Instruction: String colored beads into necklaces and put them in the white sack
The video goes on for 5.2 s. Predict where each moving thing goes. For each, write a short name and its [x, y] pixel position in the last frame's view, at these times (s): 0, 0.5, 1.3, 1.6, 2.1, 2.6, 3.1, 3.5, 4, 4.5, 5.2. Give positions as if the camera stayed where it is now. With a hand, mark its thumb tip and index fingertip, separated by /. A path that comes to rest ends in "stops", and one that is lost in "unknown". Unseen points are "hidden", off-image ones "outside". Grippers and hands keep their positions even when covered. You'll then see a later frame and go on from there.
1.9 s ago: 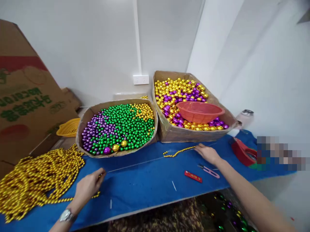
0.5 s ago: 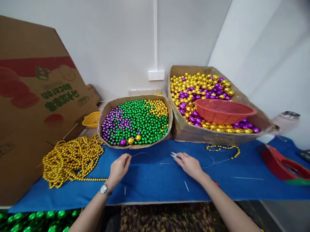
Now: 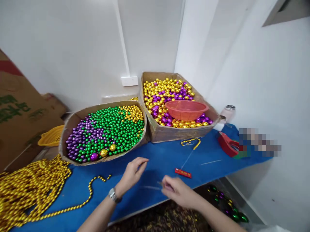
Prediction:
pink thread snips: [165, 185] [186, 189] [217, 194] [214, 180] [210, 176] stops
short gold bead strand on thread: [195, 140] [192, 147] [192, 149] [195, 149] [192, 150] [191, 152] [191, 153] [191, 153] [191, 152] [191, 152] [192, 138]
long beading needle: [212, 162] [212, 162] [212, 162] [212, 162] [207, 164] [201, 167] [193, 171] [190, 172] [190, 172] [189, 174] [223, 89]
left hand: [146, 164]/[150, 161] [199, 189]/[198, 190] [207, 186]/[204, 188] [208, 179]/[208, 185] [188, 161]/[189, 165] [185, 162]/[185, 165] [186, 168]/[187, 170] [186, 169]/[188, 170] [186, 169]/[188, 170] [188, 165]/[185, 169] [171, 146]/[171, 149]

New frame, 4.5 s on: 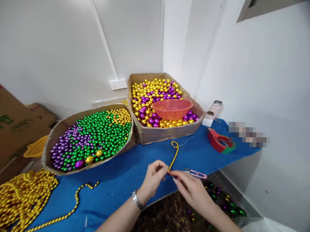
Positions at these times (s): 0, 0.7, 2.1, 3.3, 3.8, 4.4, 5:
short gold bead strand on thread: [176, 152] [173, 139] [158, 150] [153, 148] stops
long beading needle: [171, 175] [194, 87] [168, 76] hidden [123, 157] [120, 161] [122, 160]
small green bead: hidden hidden hidden hidden hidden [105, 155] [130, 163]
left hand: [169, 166]/[167, 170] [156, 147]/[156, 151] [141, 152]/[142, 155] [108, 148]/[112, 149] [107, 149]/[109, 147] [103, 155]/[106, 151] [100, 155]/[101, 148]
right hand: [176, 179]/[170, 175] [184, 99]/[184, 105] [159, 89]/[163, 97] [143, 128]/[139, 129] [135, 163]/[130, 162] [133, 166]/[128, 165] [135, 165]/[132, 164]

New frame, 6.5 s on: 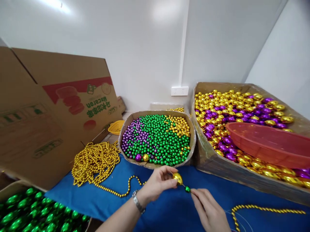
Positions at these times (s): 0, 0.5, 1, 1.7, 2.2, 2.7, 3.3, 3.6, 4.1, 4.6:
long beading needle: [183, 185] [180, 180] [176, 180] [178, 174] [179, 177] [179, 179] [182, 190] [183, 192] [178, 188] [178, 190]
small green bead: [187, 189] [191, 190] [186, 190] [188, 187] [190, 189] [188, 189] [186, 196] [187, 198] [186, 199] hidden
medium gold bead: [178, 179] [184, 184] [179, 183] [182, 178] [183, 181] [181, 182] [180, 188] [181, 190] [183, 194] [191, 206]
small purple bead: hidden hidden hidden [166, 161] [167, 163] [172, 171] [176, 183] [177, 184] [180, 189] [184, 221]
left hand: [178, 183]/[178, 172] [140, 135]/[139, 135] [148, 135]/[148, 134] [166, 161]/[167, 157] [167, 163]/[170, 159] [173, 171]/[173, 166] [177, 179]/[177, 178] [176, 180]/[178, 181] stops
right hand: [195, 197]/[189, 190] [196, 198]/[192, 190] [193, 197]/[188, 191] [197, 196]/[191, 189] [199, 200]/[193, 191] [197, 199]/[191, 192] [193, 200]/[188, 187] [193, 203]/[187, 190] [195, 202]/[188, 189] [186, 198]/[179, 196]

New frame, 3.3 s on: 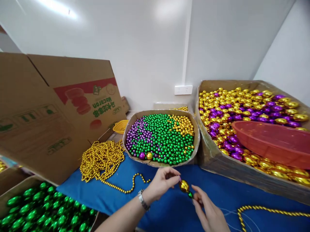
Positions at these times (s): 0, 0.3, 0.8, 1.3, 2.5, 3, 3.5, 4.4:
long beading needle: [186, 188] [187, 190] [182, 186] [182, 187] hidden hidden [154, 209] [170, 213]
small green bead: [190, 195] [191, 197] [190, 198] hidden [203, 191] stops
medium gold bead: [184, 186] [185, 188] [187, 192] [199, 201] stops
small purple bead: [180, 180] [180, 182] [183, 187] [195, 214] stops
large green bead: hidden hidden hidden hidden hidden hidden [129, 191] [158, 202]
left hand: [181, 177]/[181, 176] [180, 178]/[181, 179] [179, 178]/[180, 180] [178, 178]/[180, 180] [72, 207]/[73, 206] [79, 214]/[77, 212] [122, 190]/[130, 179] [158, 211]/[159, 188]
right hand: [197, 199]/[192, 186] [197, 201]/[192, 189] [199, 201]/[192, 187] [190, 196]/[183, 193] unknown

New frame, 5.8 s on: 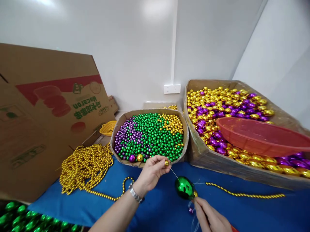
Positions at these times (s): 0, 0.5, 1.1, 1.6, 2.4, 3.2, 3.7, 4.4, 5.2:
long beading needle: [179, 180] [178, 185] [166, 187] [171, 190] [170, 184] [165, 184] [165, 186] [166, 191] [169, 183]
large green bead: [184, 188] [182, 191] [171, 202] [178, 201] stops
small gold bead: [167, 163] [166, 170] [167, 194] hidden hidden hidden hidden hidden [185, 214]
medium purple bead: [132, 158] [132, 158] [132, 158] [132, 158] hidden [142, 160] [149, 171] [155, 181] [176, 191]
left hand: [166, 160]/[167, 159] [166, 167]/[167, 165] [165, 182]/[166, 183] [167, 190]/[170, 188] [144, 158]/[145, 155] [139, 157]/[144, 154] [150, 173]/[152, 164] [161, 188]/[159, 172] [164, 163]/[169, 162]
right hand: [197, 207]/[191, 198] [198, 212]/[192, 201] [188, 205]/[182, 194] [180, 199]/[174, 194] [184, 203]/[178, 197] [180, 205]/[174, 197] [183, 205]/[176, 197] [181, 205]/[174, 199] [187, 206]/[180, 198]

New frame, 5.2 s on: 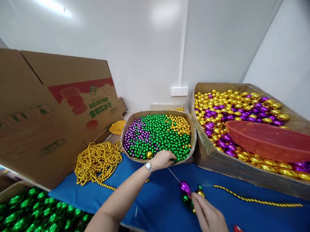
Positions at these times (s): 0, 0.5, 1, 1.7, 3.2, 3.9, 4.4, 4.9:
long beading needle: [178, 180] [178, 178] [178, 181] [179, 188] [174, 181] [176, 185] [176, 190] [176, 189]
medium purple bead: [185, 188] [185, 186] [184, 189] [181, 190] [181, 190] [183, 194] [183, 198] [183, 197]
small green bead: hidden [165, 161] [164, 165] [172, 179] [174, 182] [176, 185] [176, 190] [176, 189]
medium gold bead: [149, 155] [149, 155] [149, 155] [149, 155] [162, 164] [167, 172] [166, 177] [166, 175]
left hand: [173, 162]/[177, 161] [165, 160]/[166, 158] [163, 163]/[165, 161] [172, 175]/[171, 173] [163, 163]/[164, 158] [169, 173]/[166, 162] [169, 176]/[166, 166] [169, 178]/[166, 167]

